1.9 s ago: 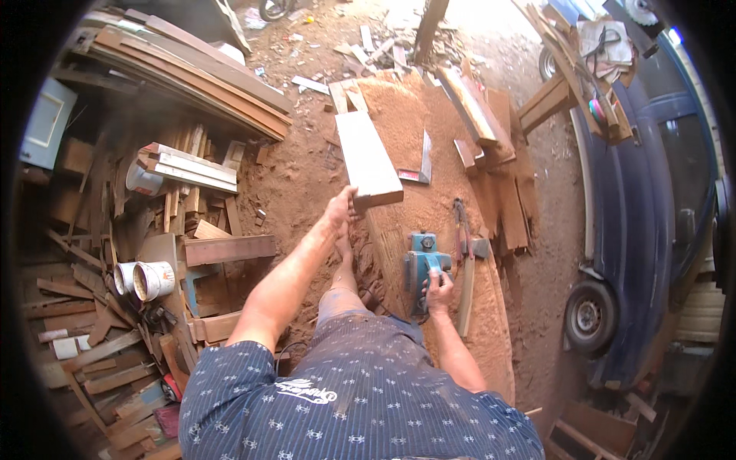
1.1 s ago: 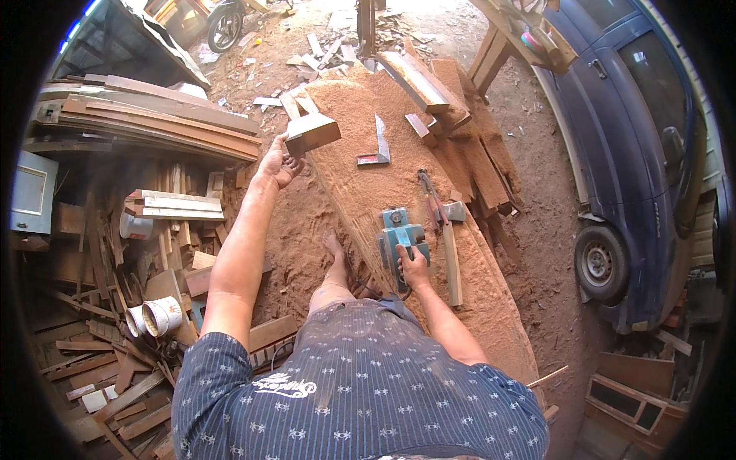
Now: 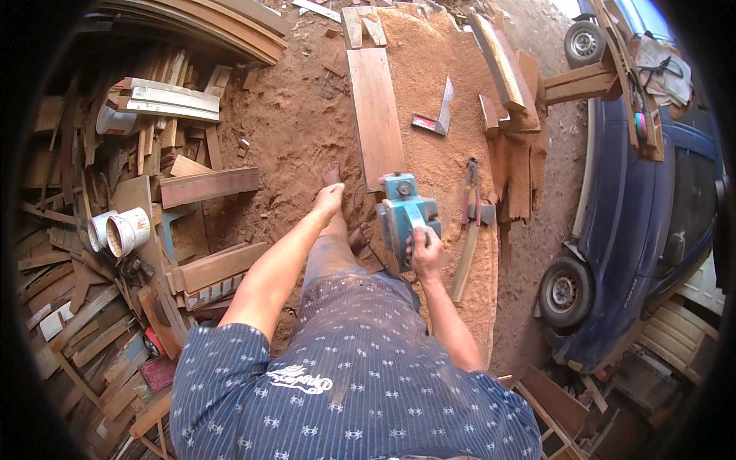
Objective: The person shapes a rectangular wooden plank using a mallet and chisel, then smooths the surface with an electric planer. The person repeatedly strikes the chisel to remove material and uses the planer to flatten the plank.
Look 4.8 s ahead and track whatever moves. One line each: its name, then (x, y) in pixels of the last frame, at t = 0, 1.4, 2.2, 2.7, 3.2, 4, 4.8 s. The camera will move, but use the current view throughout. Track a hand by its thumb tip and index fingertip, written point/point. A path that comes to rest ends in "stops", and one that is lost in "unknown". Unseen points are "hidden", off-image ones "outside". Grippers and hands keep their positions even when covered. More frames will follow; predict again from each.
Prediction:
teal electric planer: (407, 219) (376, 115) (377, 188) (353, 77) (352, 61) (376, 134) (379, 115)
left hand: (337, 186)/(337, 186) (351, 110)/(348, 101) (362, 172)/(366, 149) (277, 242)/(265, 236) (282, 213)/(271, 207) (286, 237)/(274, 231) (306, 200)/(293, 191)
right hand: (416, 226)/(411, 234) (385, 110)/(380, 121) (381, 196)/(380, 205) (355, 62)/(359, 80) (358, 44)/(356, 60) (387, 137)/(382, 148) (390, 111)/(384, 122)

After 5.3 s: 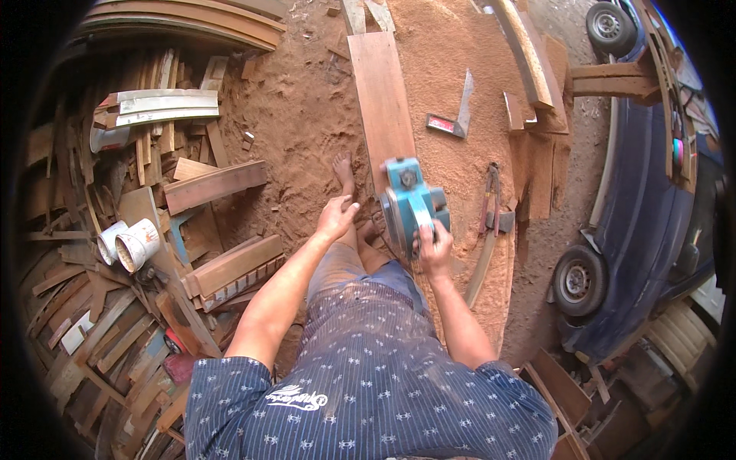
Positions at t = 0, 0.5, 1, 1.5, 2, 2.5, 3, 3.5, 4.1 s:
teal electric planer: (413, 209) (387, 58) (388, 57) (416, 178) (409, 220) (373, 38) (388, 158) (379, 153) (352, 36)
left hand: (356, 206)/(346, 195) (382, 191)/(366, 171) (379, 191)/(364, 170) (353, 188)/(348, 183) (299, 229)/(299, 233) (286, 217)/(287, 220) (294, 212)/(295, 215) (299, 225)/(300, 228) (285, 230)/(288, 232)
right hand: (423, 222)/(419, 225) (393, 38)/(393, 58) (394, 36)/(391, 56) (425, 183)/(418, 190) (418, 232)/(413, 236) (379, 17)/(378, 38) (404, 169)/(398, 176) (395, 159)/(391, 168) (363, 9)/(360, 31)

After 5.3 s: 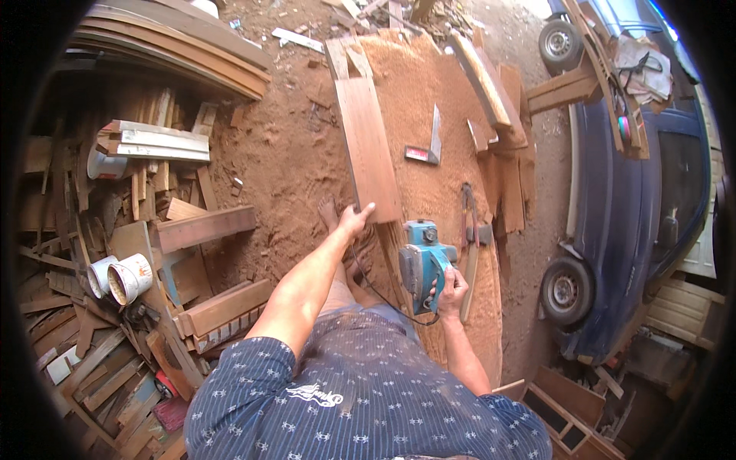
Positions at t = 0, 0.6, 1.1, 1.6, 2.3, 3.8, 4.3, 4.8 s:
rectangular wooden plank: (368, 149) (324, 122) (344, 70) (345, 56) (340, 62) (377, 108) (377, 138) (367, 131)
teal electric planer: (424, 263) (436, 228) stops
metal try square with red handle: (432, 146) (432, 146) (428, 139) (440, 95) (326, 61) (416, 71) stops
left hand: (375, 205)/(365, 205) (281, 169)/(276, 169) (334, 136)/(309, 114) (340, 87)/(315, 74) (341, 89)/(318, 74) (429, 159)/(411, 121) unknown
right hand: (449, 266)/(440, 269) (419, 170)/(437, 169) (415, 157)/(430, 160) (430, 129)/(430, 130) (357, 107)/(354, 107) (404, 105)/(384, 121) (378, 154)/(389, 139) (366, 152)/(381, 136)

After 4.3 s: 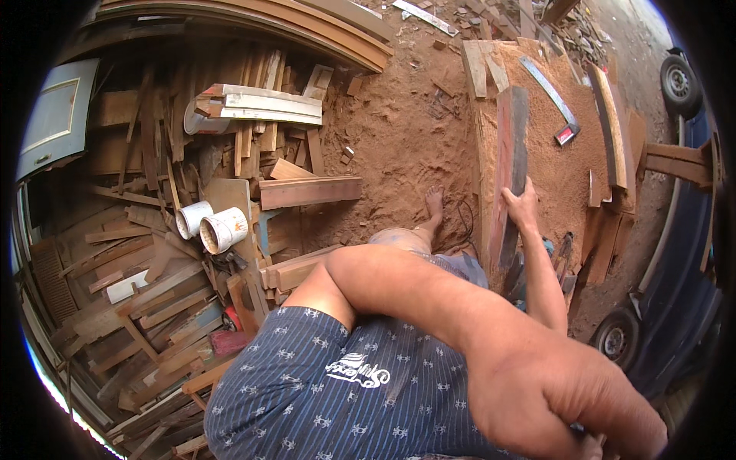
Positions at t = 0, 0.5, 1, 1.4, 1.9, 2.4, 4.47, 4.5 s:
rectangular wooden plank: (508, 172) (500, 158) (496, 164) stops
teal electric planer: (527, 276) (527, 276) (528, 277) (532, 286) (504, 309) (506, 241) (532, 230) (535, 234)
right hand: (505, 190)/(518, 175) (493, 181)/(511, 167) (531, 261)/(557, 256) (528, 275)/(528, 276) (507, 320)/(499, 319) (506, 266)/(501, 264) (534, 228)/(529, 226) (538, 230)/(533, 229)

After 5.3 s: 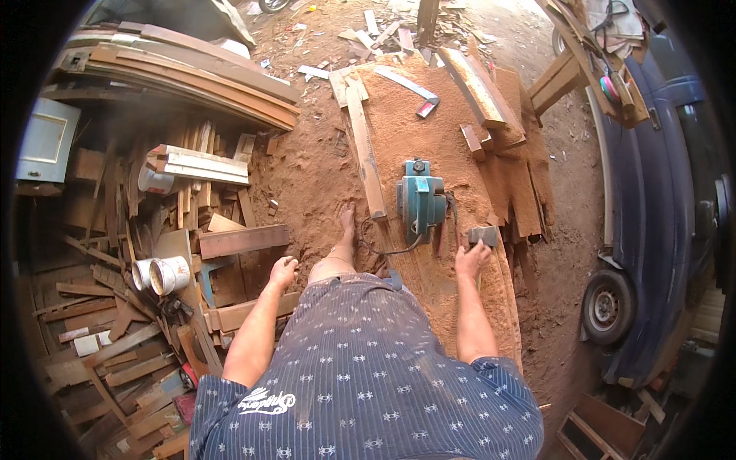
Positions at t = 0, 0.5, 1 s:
metal-headed mallet with wooden handle: (481, 244) (481, 261) (474, 283)
left hand: (296, 261)/(293, 258) (342, 215)/(340, 213) (385, 213)/(367, 205)
right hand: (461, 245)/(481, 235) (472, 256)/(491, 254) (466, 274)/(484, 273)

